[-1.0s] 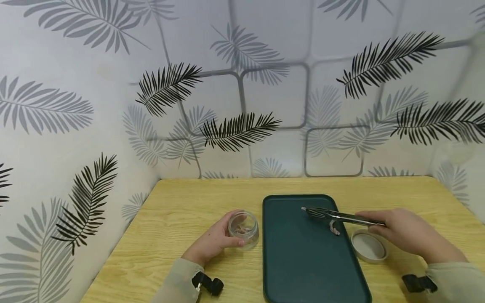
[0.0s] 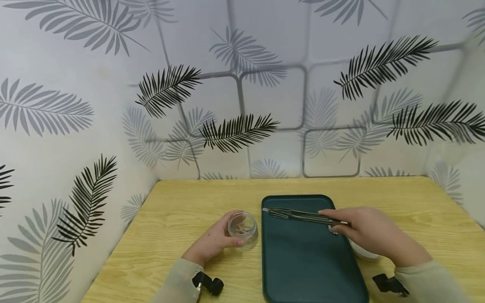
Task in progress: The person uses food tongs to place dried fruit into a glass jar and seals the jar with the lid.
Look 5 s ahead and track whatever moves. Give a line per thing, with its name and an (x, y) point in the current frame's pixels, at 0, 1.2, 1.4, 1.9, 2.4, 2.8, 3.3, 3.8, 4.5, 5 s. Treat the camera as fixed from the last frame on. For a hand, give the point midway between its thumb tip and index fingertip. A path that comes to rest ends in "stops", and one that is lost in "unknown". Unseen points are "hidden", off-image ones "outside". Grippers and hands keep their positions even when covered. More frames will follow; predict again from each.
metal food tongs: (309, 217) (286, 216) (295, 214) (339, 218) (366, 223) (361, 223) (355, 222) (352, 220) (313, 215) (279, 213)
curved dried fruit piece: (333, 230) (333, 230) (333, 230) (333, 230) (333, 230) (326, 221) (323, 218) (322, 214) (284, 212) (248, 213)
right hand: (319, 216) (296, 214) (305, 213) (344, 216) (370, 219) (366, 220) (359, 221) (357, 218) (322, 214) (292, 212)

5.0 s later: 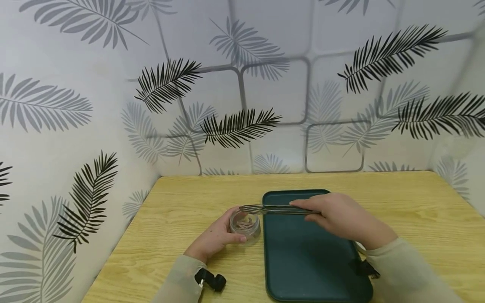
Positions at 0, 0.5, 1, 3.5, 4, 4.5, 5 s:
metal food tongs: (282, 210) (283, 212) (307, 210) (402, 213) stops
white round jar lid: (361, 247) (361, 247) (361, 247) hidden (370, 231) (367, 224) (359, 223)
right hand: (294, 208) (294, 210) (314, 208) unknown

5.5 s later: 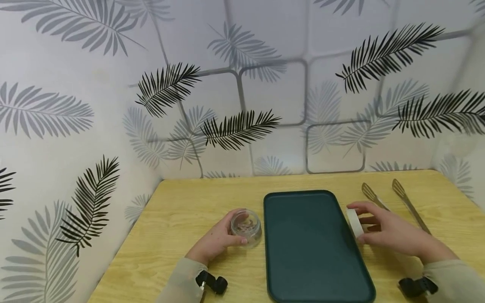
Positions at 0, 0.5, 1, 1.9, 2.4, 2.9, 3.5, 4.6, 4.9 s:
white round jar lid: (354, 224) (346, 219) (304, 231) (251, 221) (249, 224) stops
right hand: (344, 214) (335, 211) (294, 221) (250, 213) (246, 217) (244, 214) (245, 217) (247, 219) (243, 217)

